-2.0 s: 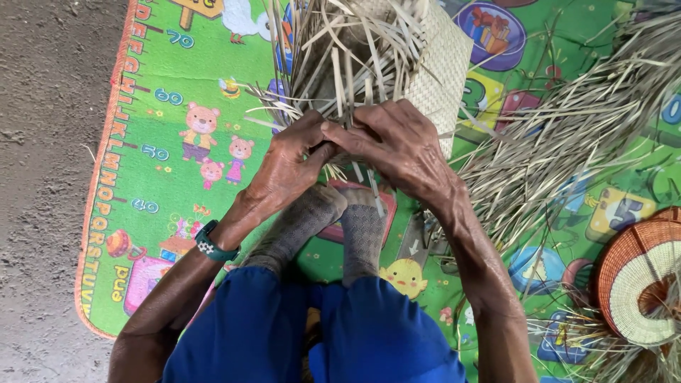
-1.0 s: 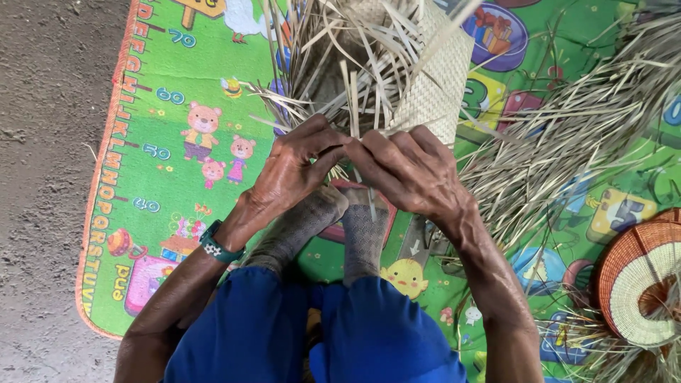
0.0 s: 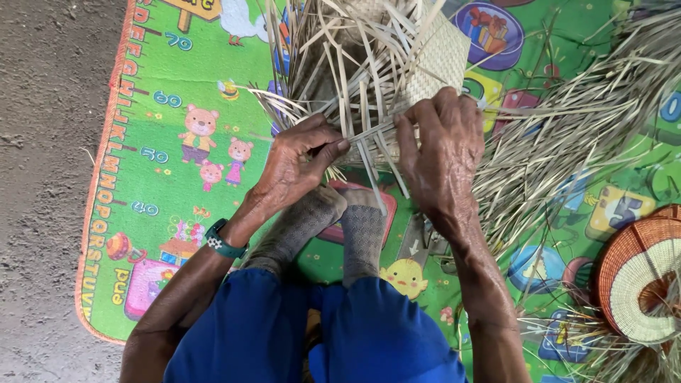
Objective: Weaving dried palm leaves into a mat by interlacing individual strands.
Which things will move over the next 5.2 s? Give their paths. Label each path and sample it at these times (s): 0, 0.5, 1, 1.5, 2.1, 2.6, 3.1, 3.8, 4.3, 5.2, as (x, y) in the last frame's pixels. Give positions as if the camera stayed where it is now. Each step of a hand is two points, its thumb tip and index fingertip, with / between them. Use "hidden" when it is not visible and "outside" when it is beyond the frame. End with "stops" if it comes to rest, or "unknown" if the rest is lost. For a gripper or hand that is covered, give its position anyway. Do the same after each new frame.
left hand: (346, 142)/(350, 149) (348, 138)/(352, 145) (345, 132)/(352, 138) (351, 144)/(356, 142) (346, 127)/(354, 138) (349, 125)/(351, 140) (350, 123)/(349, 139) (353, 135)/(359, 139) (344, 133)/(347, 137) (352, 130)/(341, 146)
right hand: (408, 112)/(411, 125) (369, 140)/(366, 138) (364, 127)/(361, 126) (370, 118)/(368, 120) (367, 140)/(359, 140) (362, 150)/(349, 139) (373, 144)/(364, 126) (376, 133)/(365, 129) (368, 128)/(365, 124) (375, 132)/(355, 129)

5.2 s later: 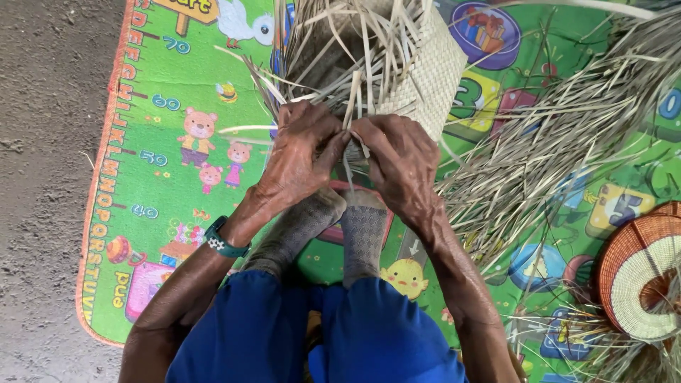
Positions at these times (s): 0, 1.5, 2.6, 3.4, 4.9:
left hand: (347, 132)/(337, 148) (349, 121)/(344, 137) (351, 123)/(352, 131) (357, 124)/(357, 128) (352, 122)/(352, 118)
right hand: (370, 133)/(350, 130) (364, 136)/(365, 131) (387, 127)/(392, 116) (372, 146)/(366, 129) (361, 133)/(362, 129)

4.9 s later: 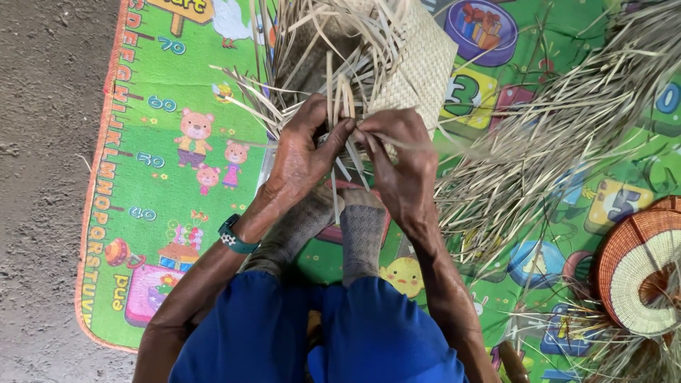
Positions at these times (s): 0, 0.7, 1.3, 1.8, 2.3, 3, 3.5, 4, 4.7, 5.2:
partly woven palm-leaf basket: (368, 68) (366, 69) (368, 69) (364, 69) (363, 68) (347, 69) (342, 66) (356, 58) (329, 48) (336, 56)
left hand: (350, 122)/(350, 117) (342, 113)/(340, 108) (354, 127)/(347, 125) (355, 122)/(352, 122) (344, 127)/(343, 132) (321, 122)/(317, 121) (312, 106)/(309, 105) (373, 86)/(370, 85) (364, 102)/(325, 90) (354, 123)/(339, 118)
right hand: (360, 132)/(360, 128) (351, 161)/(340, 152) (367, 127)/(352, 108) (319, 189)/(315, 182) (292, 190)/(277, 191) (241, 232)/(227, 232) (417, 164)/(420, 150) (383, 165)/(414, 122) (393, 139)/(393, 124) (410, 134)/(394, 126)

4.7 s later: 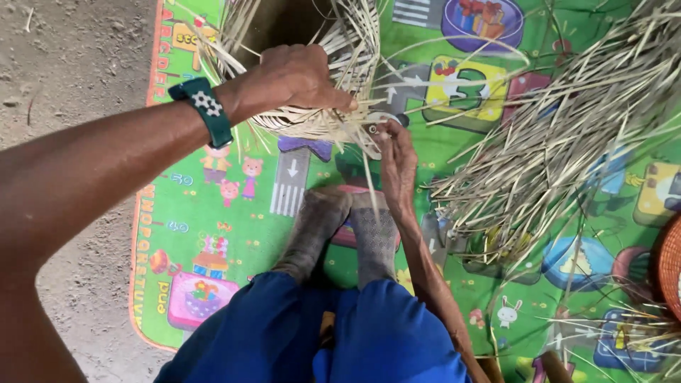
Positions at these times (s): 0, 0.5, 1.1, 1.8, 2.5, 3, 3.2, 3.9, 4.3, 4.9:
partly woven palm-leaf basket: (303, 59) (305, 66) (305, 64) (298, 62) (293, 61) (289, 58) (286, 54) (284, 55) (277, 53) (288, 88)
left hand: (346, 106)/(306, 100) (337, 129)/(321, 125) (323, 137)/(326, 133) (328, 133)/(311, 135) (301, 111)/(305, 128) (293, 96)/(296, 112) (298, 100)/(295, 110) (280, 110)/(301, 101) (288, 92)/(286, 80) (303, 85)/(265, 89)
right hand: (382, 138)/(382, 124) (391, 132)/(376, 126) (367, 139)/(364, 131) (344, 146)/(345, 126) (326, 133)/(325, 109) (339, 135)/(334, 120) (358, 147)/(344, 129) (347, 131)/(338, 120) (332, 136)/(338, 110) (384, 124)/(357, 103)

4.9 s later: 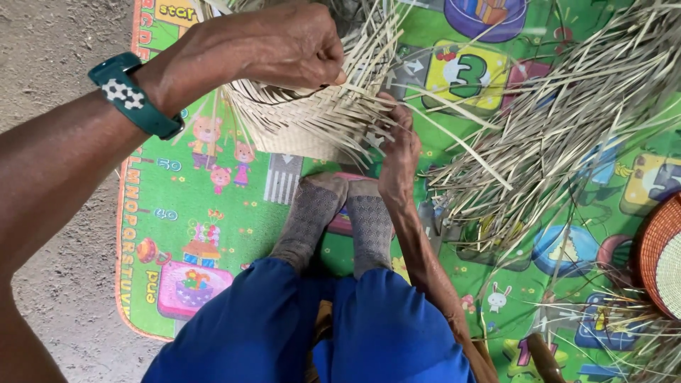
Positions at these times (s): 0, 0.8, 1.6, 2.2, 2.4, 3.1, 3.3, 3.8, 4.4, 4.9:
partly woven palm-leaf basket: (311, 80) (310, 83) (303, 84) (303, 84) (303, 85) (304, 87) (305, 85) (313, 62) (367, 22) (347, 16)
left hand: (325, 76)/(288, 78) (324, 76)/(300, 90) (316, 71)/(290, 90) (320, 73)/(298, 88) (318, 71)/(295, 87) (317, 74)/(294, 89) (309, 95)/(302, 92) (306, 47)/(293, 51) (317, 29)/(316, 33) (296, 93)/(299, 95)
right hand: (405, 119)/(378, 98) (370, 124)/(379, 106) (349, 118)/(369, 82) (351, 117)/(367, 85) (352, 116)/(369, 85) (353, 117)/(368, 88) (352, 119)/(367, 88) (380, 74)/(400, 46) outside (374, 40)/(375, 34)

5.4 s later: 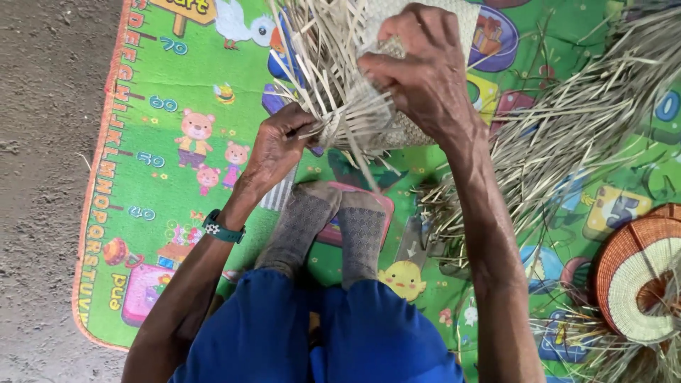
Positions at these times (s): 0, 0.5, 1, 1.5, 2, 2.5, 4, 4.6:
partly woven palm-leaf basket: (381, 64) (392, 79) (394, 69) (388, 69) (389, 74) (392, 76) stops
left hand: (318, 132)/(321, 129) (325, 147)/(329, 145) (330, 125)/(332, 124) (333, 126)/(335, 125) (337, 128)/(337, 129) (338, 130)/(340, 130) (340, 134)/(343, 120) (350, 132)/(352, 122)
right hand: (372, 60)/(364, 67) (333, 57)/(340, 44) (447, 24)/(435, 28) (379, 99)/(357, 98) (363, 129)/(343, 134) (352, 129)/(345, 125) (355, 106)/(351, 107) (356, 108)/(364, 118)

